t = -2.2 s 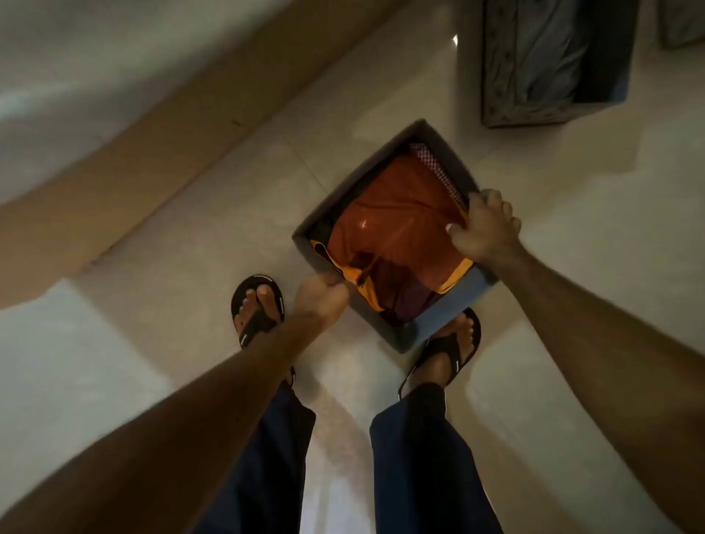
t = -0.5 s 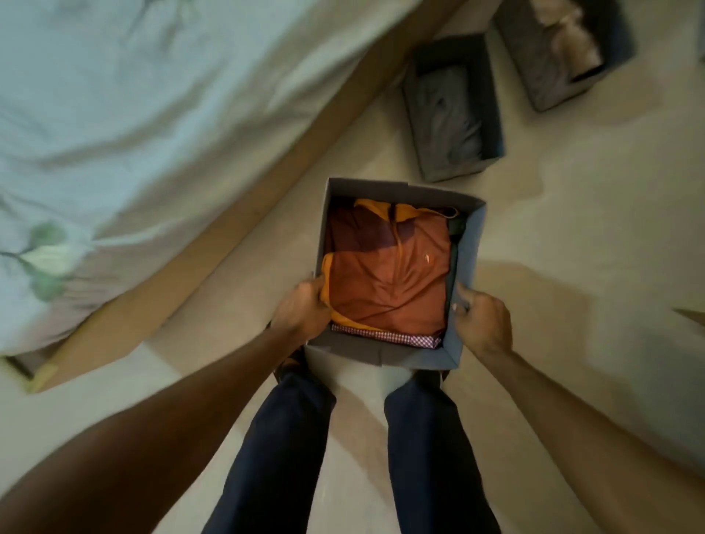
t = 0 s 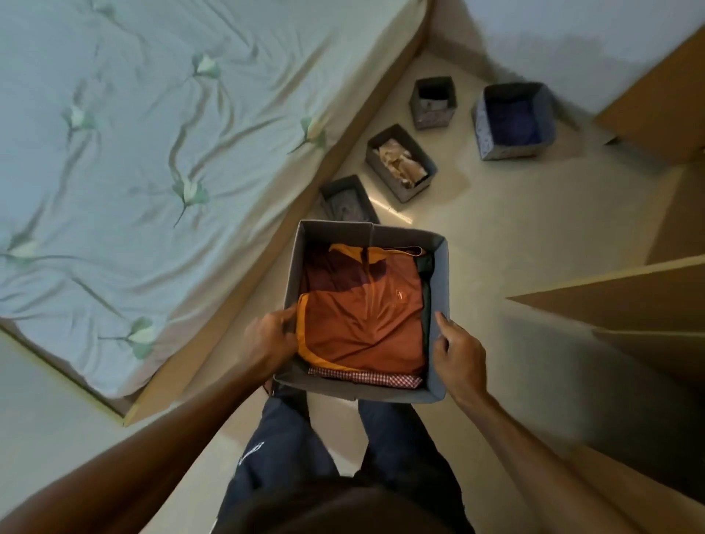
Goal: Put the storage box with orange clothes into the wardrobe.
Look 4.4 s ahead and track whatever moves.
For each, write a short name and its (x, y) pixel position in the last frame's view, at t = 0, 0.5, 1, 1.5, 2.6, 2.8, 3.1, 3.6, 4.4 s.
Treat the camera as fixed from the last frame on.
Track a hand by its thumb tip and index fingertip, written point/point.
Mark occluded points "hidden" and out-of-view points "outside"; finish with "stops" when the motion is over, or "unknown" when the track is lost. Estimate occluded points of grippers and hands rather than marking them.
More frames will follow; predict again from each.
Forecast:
storage box with orange clothes: (365, 310) (529, 221) (667, 20) outside outside outside outside outside outside
left hand: (302, 323)/(307, 311) (399, 236)/(413, 203) (518, 63)/(535, 38) outside outside outside outside outside outside
right hand: (444, 335)/(442, 311) (579, 266)/(580, 241) (685, 129)/(689, 108) outside outside outside outside outside outside

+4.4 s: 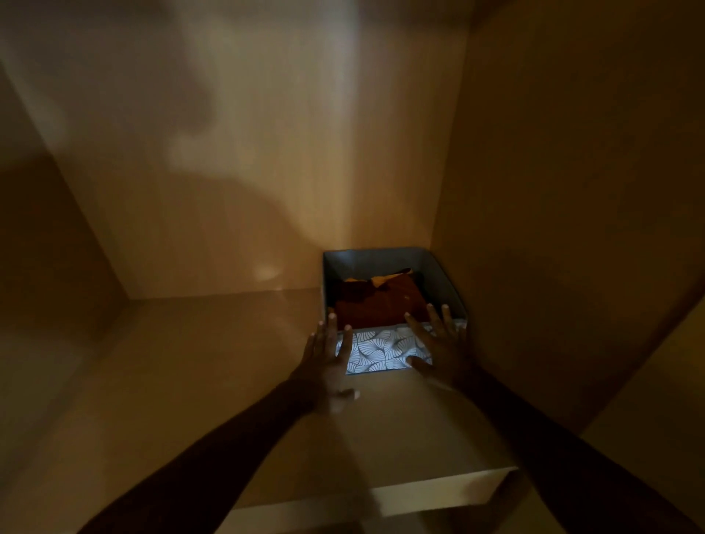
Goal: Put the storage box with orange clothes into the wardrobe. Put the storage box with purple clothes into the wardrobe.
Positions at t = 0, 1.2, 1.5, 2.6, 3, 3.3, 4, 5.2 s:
left hand: (370, 393)/(347, 326) outside outside unknown
right hand: (405, 358)/(410, 314) outside/(270, 477) outside unknown

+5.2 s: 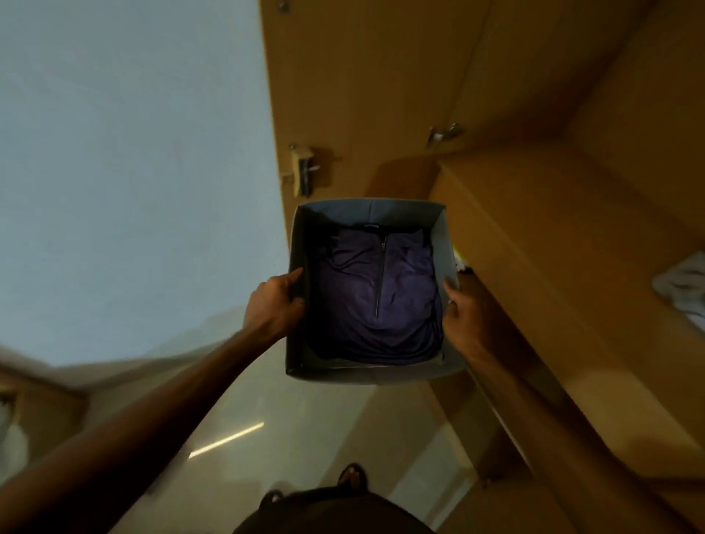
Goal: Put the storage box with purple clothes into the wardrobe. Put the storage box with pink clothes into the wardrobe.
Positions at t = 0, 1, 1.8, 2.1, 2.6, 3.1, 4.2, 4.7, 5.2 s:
storage box with purple clothes: (372, 291) (558, 187) (621, 175) (645, 166) (652, 161) (661, 159) (641, 161) hidden hidden
left hand: (296, 302)/(304, 266) (519, 152)/(529, 159) (567, 188)/(574, 185) (579, 188)/(588, 171) (548, 214)/(593, 173) (563, 209)/(602, 168) (421, 234)/(424, 224) (277, 334)/(272, 320) (75, 497)/(60, 485)
right hand: (455, 301)/(448, 278) (616, 242)/(630, 227) (598, 249)/(659, 222) (621, 245)/(680, 215) (592, 244)/(655, 207) (605, 236)/(673, 192) (458, 236)/(477, 217) (324, 307)/(324, 278) (117, 425)/(110, 385)

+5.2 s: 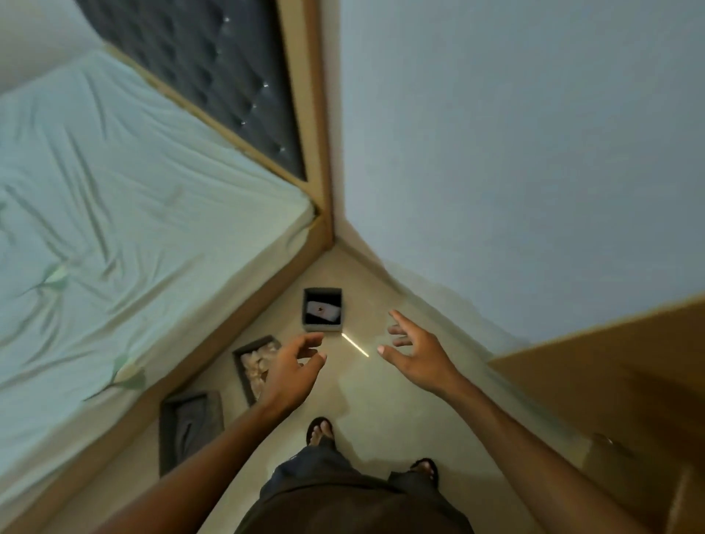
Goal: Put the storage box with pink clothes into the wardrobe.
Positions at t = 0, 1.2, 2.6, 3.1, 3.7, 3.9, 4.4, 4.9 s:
storage box with pink patterned clothes: (259, 369) (257, 375) (241, 364) (231, 296) (366, 355) (473, 411) outside outside
left hand: (323, 354)/(322, 334) (272, 406)/(267, 409) (194, 412)/(195, 393) (151, 326)/(153, 293) (288, 326)/(311, 285) (386, 358)/(418, 316) (702, 450)/outside outside
right hand: (379, 345)/(393, 307) (268, 364)/(260, 356) (298, 341)/(299, 345) (310, 298)/(306, 275) (447, 438)/(456, 410) outside/(583, 512) outside outside

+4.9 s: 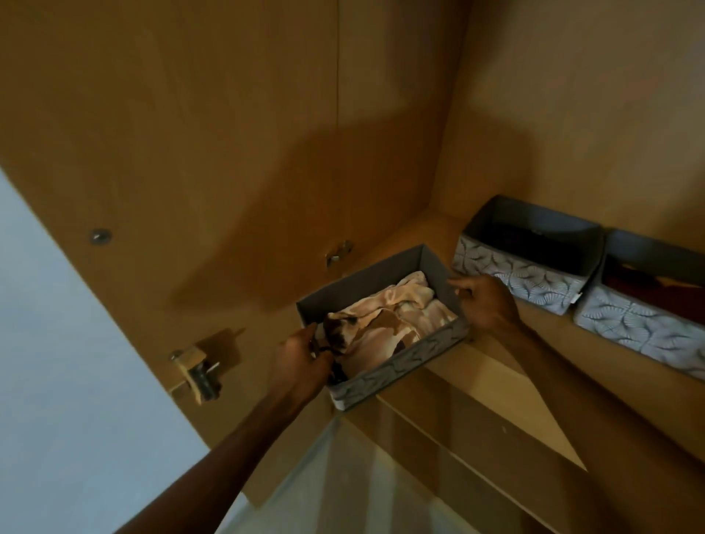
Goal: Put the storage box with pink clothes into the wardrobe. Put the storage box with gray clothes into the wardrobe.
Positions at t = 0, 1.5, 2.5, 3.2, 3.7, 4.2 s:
storage box with pink patterned clothes: (383, 325) (421, 230) (434, 212) (440, 212) (440, 212) hidden
left hand: (323, 356)/(334, 332) (387, 264)/(389, 235) (410, 248)/(409, 207) (405, 236)/(394, 226) (352, 342)/(345, 329) outside
right hand: (462, 294)/(446, 284) (425, 256)/(417, 238) (443, 222)/(457, 206) (434, 233)/(439, 223) (394, 311)/(384, 292) (283, 483)/(260, 455)

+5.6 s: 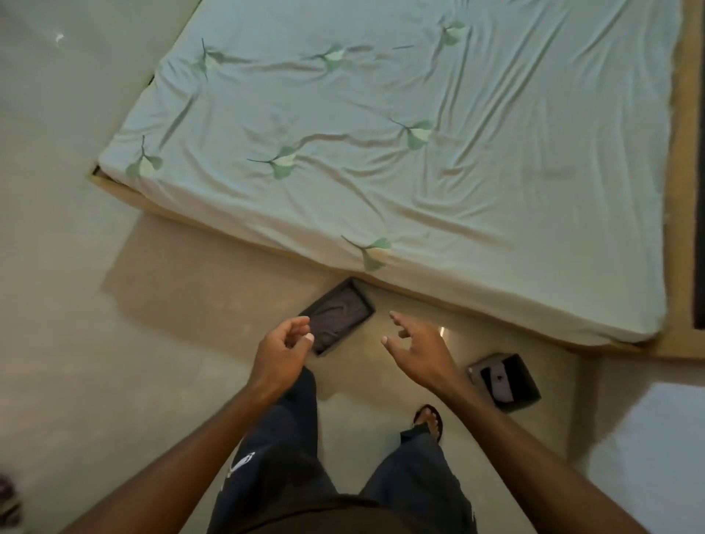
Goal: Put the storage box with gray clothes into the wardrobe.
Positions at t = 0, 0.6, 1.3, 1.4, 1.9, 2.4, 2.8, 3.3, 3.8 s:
storage box with gray clothes: (336, 315) (329, 303) (333, 324) (337, 325) (345, 347) outside outside outside hidden
left hand: (309, 338)/(309, 322) (314, 331)/(311, 329) (300, 338)/(306, 345) (302, 334)/(302, 343) (301, 318)/(303, 319) (430, 457)/(459, 444) outside outside unknown
right hand: (383, 337)/(390, 309) (346, 313)/(354, 306) (368, 325)/(370, 328) (375, 332)/(377, 336) (381, 398)/(386, 400) outside outside outside unknown

